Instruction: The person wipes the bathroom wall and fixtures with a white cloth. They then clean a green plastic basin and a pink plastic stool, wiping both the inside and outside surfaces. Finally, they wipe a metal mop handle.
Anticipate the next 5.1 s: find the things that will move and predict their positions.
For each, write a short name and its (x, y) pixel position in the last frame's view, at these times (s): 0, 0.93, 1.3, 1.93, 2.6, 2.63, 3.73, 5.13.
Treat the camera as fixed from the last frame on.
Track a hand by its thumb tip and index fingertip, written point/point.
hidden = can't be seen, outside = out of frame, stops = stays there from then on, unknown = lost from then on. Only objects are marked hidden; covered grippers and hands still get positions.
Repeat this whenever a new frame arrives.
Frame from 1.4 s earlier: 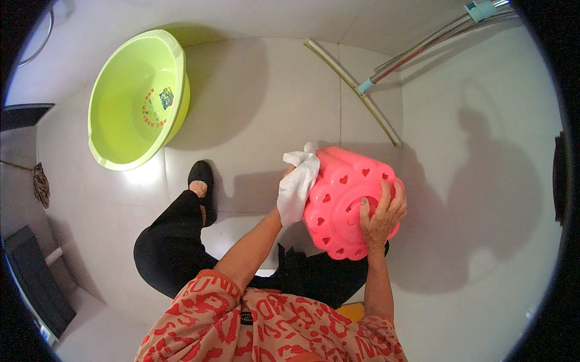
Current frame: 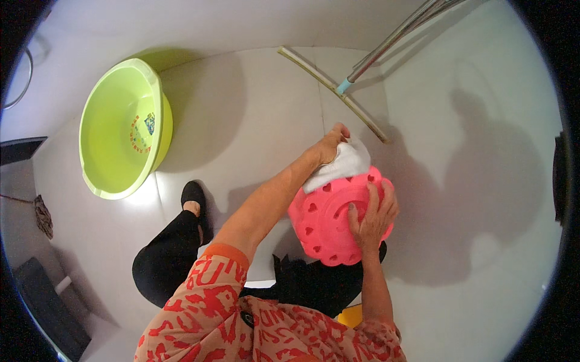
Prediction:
white cloth: (343, 164) (330, 161) (308, 162) (296, 157) (305, 149) (302, 150) (300, 150) (320, 152)
pink plastic stool: (340, 216) (342, 214) (342, 212) (330, 199) (326, 202) (327, 202) (323, 200) (323, 206)
left hand: (351, 149)/(348, 137) (326, 162)/(324, 153) (302, 163)/(304, 162) (291, 164)/(300, 147) (307, 156)/(319, 145) (305, 157)/(318, 146) (298, 145)/(298, 148) (338, 234)/(351, 198)
right hand: (351, 204)/(372, 184) (356, 203)/(378, 186) (373, 219)/(387, 207) (358, 193)/(374, 164) (358, 200)/(380, 170) (358, 201)/(380, 171) (352, 196)/(374, 168) (323, 160)/(322, 144)

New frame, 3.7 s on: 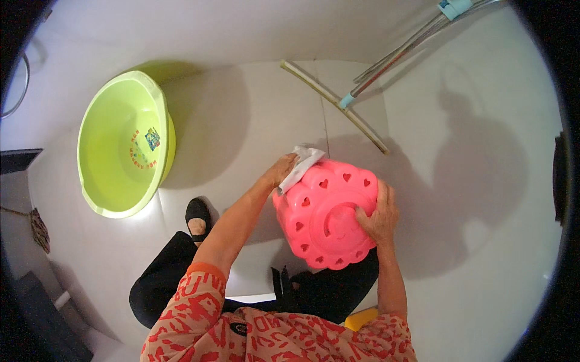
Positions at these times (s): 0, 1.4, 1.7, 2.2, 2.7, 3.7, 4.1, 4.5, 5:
white cloth: (303, 165) (327, 168) (335, 160) (334, 156) (332, 154) (343, 154) (345, 161) (365, 183) (359, 169)
left hand: (301, 159)/(300, 162) (346, 247)/(358, 212) (346, 248)/(361, 211) (344, 248)/(357, 211) (343, 247)/(357, 212) (338, 246)/(351, 209) (336, 248)/(349, 209) stops
right hand: (358, 209)/(378, 181) (330, 176)/(329, 161) (332, 147)/(328, 147) (348, 165)/(335, 155) (339, 161)/(331, 155) (357, 166)/(348, 156) (346, 170)/(343, 161) (366, 198)/(363, 187) (367, 176)/(356, 168)

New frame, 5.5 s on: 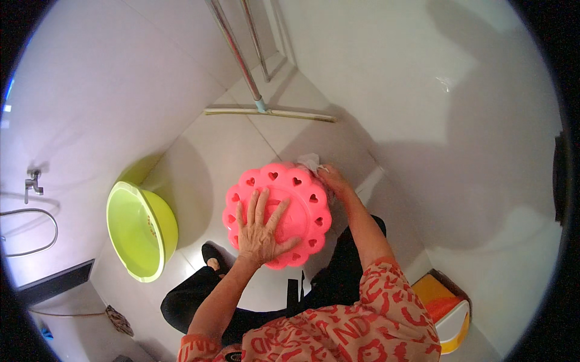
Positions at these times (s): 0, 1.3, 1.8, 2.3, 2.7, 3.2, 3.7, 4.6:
white cloth: (310, 162) (331, 195) (333, 199) (329, 226) (324, 216) (271, 188) (333, 187) (533, 112)
pink plastic stool: (277, 215) hidden (284, 220) (278, 222) (272, 219) (269, 229) (277, 224) (271, 232)
right hand: (317, 169)/(315, 168) (331, 207)/(329, 194) (331, 205)/(328, 200) (330, 225)/(332, 214) (316, 239)/(322, 219) (270, 224)/(265, 212) (323, 197)/(335, 185) (517, 124)/(540, 108)

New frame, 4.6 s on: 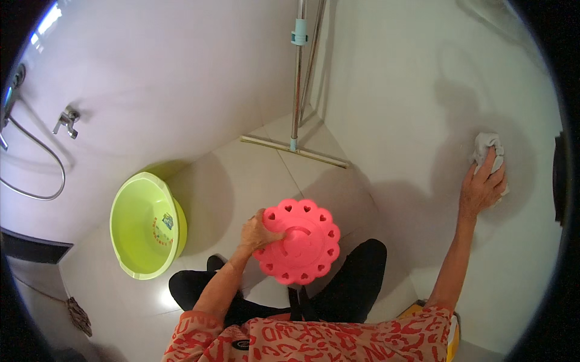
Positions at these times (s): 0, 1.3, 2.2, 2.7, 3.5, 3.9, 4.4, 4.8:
white cloth: (488, 151) (527, 124) (526, 116) (493, 122) (456, 92) hidden (91, 198) hidden
pink plastic stool: (296, 242) (279, 269) (272, 275) (272, 275) (272, 275) hidden hidden hidden
metal squeegee mop with blue grip: (299, 43) (299, 43) (299, 43) (299, 43) (246, 24) (76, 127) (73, 215) (53, 236)
left hand: (285, 235)/(263, 211) (281, 271)/(280, 249) (274, 259)/(272, 250) (282, 73)/(273, 60) outside (86, 129)/(72, 88) (26, 249)/(34, 201) (48, 247)/(54, 208)
right hand: (478, 162)/(491, 147) (519, 133)/(520, 107) (514, 126)/(514, 103) (488, 131)/(487, 116) (450, 106)/(462, 86) unknown

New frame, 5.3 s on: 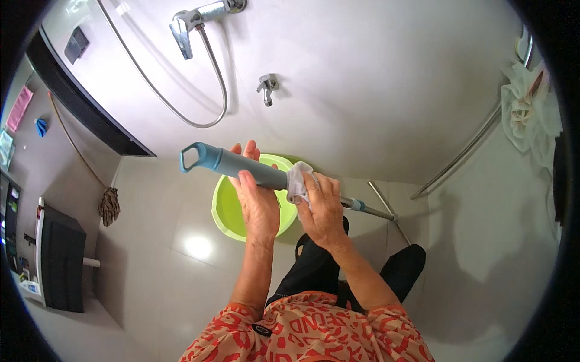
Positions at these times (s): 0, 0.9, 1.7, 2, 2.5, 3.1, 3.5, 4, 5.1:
white cloth: (300, 182) (301, 202) (238, 187) (232, 196) (315, 205) (293, 172) (351, 201) (346, 187) (375, 216)
metal squeegee mop with blue grip: (317, 192) (326, 211) (287, 212) (291, 216) (297, 207) (331, 194) (338, 191) (328, 206) (322, 226)
left hand: (236, 170)/(234, 148) (245, 191)/(238, 175) (207, 218)/(230, 180) (207, 217)/(233, 183) (226, 198)/(229, 167) (259, 176)/(278, 145) (287, 169)/(284, 145) (303, 184)/(309, 199) (243, 210)/(260, 233)
right hand: (297, 200)/(306, 172) (298, 222)/(307, 194) (242, 200)/(240, 166) (228, 203)/(231, 191) (318, 217)/(320, 201) (287, 194)/(283, 191) (347, 208)/(351, 198) (334, 204)/(341, 195) (374, 215)/(380, 216)

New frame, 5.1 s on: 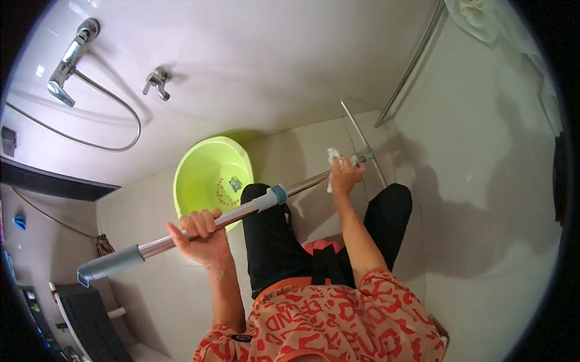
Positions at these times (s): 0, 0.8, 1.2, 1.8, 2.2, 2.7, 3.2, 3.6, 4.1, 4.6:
white cloth: (335, 161) (348, 151) (343, 145) (308, 176) (338, 164) (282, 212) (312, 203) (397, 170) (305, 205) (321, 211)
metal squeegee mop with blue grip: (270, 197) (245, 220) (248, 233) (250, 230) (250, 235) (256, 234) (261, 237) (262, 239) stops
left hand: (166, 223)/(193, 237) (235, 238)/(217, 233) (250, 242)/(234, 243) (253, 240)/(237, 239) (252, 243)/(236, 244) (255, 244)/(238, 242) (259, 247)/(244, 242) (254, 249)/(243, 238) stops
right hand: (333, 160)/(342, 159) (345, 149)/(349, 141) (336, 146)/(343, 135) (310, 182)/(318, 175) (342, 159)/(347, 152) (285, 214)/(286, 206) (317, 204)/(316, 197) (398, 159)/(402, 152) (309, 223)/(310, 204) (330, 216)/(319, 203)

